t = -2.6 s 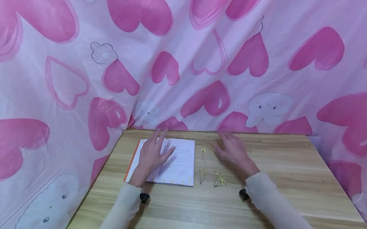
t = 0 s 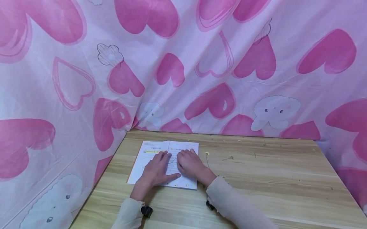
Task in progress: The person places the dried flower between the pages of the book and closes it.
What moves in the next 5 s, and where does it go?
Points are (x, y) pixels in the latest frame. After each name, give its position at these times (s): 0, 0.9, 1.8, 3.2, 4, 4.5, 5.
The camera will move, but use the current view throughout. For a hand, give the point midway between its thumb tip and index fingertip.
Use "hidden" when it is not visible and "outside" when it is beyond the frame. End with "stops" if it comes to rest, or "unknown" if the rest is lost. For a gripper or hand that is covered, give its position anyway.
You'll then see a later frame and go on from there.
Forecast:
orange dried flower sprig: (174, 161) (182, 163) (182, 163) hidden hidden hidden hidden
left hand: (175, 165) (176, 166) (188, 175) (164, 158) (141, 157) (142, 168) (153, 161)
right hand: (179, 162) (194, 152) (197, 149) (192, 157) stops

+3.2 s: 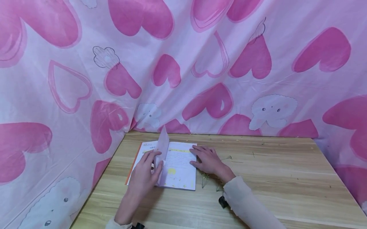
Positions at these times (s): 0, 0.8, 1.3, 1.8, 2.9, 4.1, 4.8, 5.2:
single yellow dried flower: (205, 157) (205, 157) (205, 157) (205, 157) (205, 157) (203, 156) (181, 157) (180, 156)
left hand: (162, 159) (139, 159) (141, 169) (151, 162) (173, 163) stops
right hand: (190, 157) (190, 157) (191, 157) (190, 157) (209, 163) (206, 158) (185, 161) (183, 159)

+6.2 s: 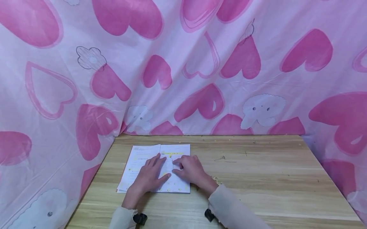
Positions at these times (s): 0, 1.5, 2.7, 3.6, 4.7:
left hand: (168, 167) (173, 167) (185, 175) (168, 166) (137, 160)
right hand: (172, 168) (186, 156) (189, 152) (186, 157) (186, 157)

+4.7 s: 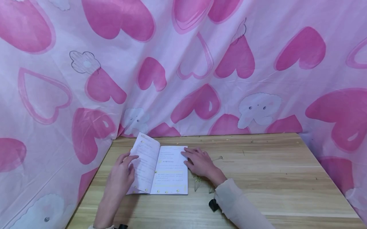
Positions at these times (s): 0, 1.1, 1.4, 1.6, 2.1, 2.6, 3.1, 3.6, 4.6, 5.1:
left hand: (134, 162) (139, 168) (152, 164) (160, 164) (162, 166) stops
right hand: (183, 158) (183, 158) (183, 158) (183, 158) (188, 157) (218, 161) (219, 163) (218, 161) (179, 165) (170, 168)

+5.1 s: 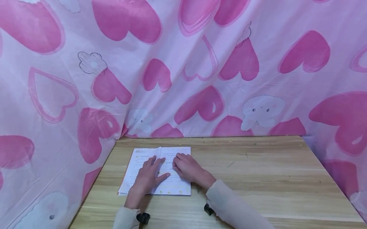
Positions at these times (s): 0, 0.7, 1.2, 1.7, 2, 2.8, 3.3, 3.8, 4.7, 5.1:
left hand: (167, 168) (167, 168) (184, 182) (189, 180) (187, 180) (179, 172) (174, 167) (161, 163) (137, 171) (139, 170)
right hand: (174, 169) (187, 158) (187, 157) (187, 157) (190, 154) (187, 158) stops

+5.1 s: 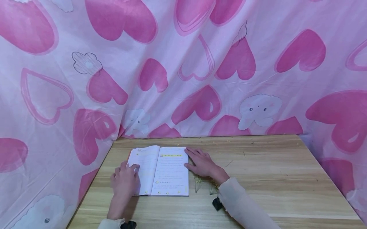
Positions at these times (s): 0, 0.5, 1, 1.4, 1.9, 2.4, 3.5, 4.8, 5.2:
branched yellow dried flower sprig: (198, 183) (198, 183) (198, 183) (198, 183) (199, 175) (196, 170) (193, 171) (171, 165) (171, 165)
left hand: (136, 171) (161, 164) (164, 167) (164, 167) (164, 168) (164, 167) (164, 167) (166, 168) (166, 169)
right hand: (185, 158) (184, 158) (186, 159) (194, 177) (201, 179) (202, 177) (204, 172) (178, 171) (186, 158)

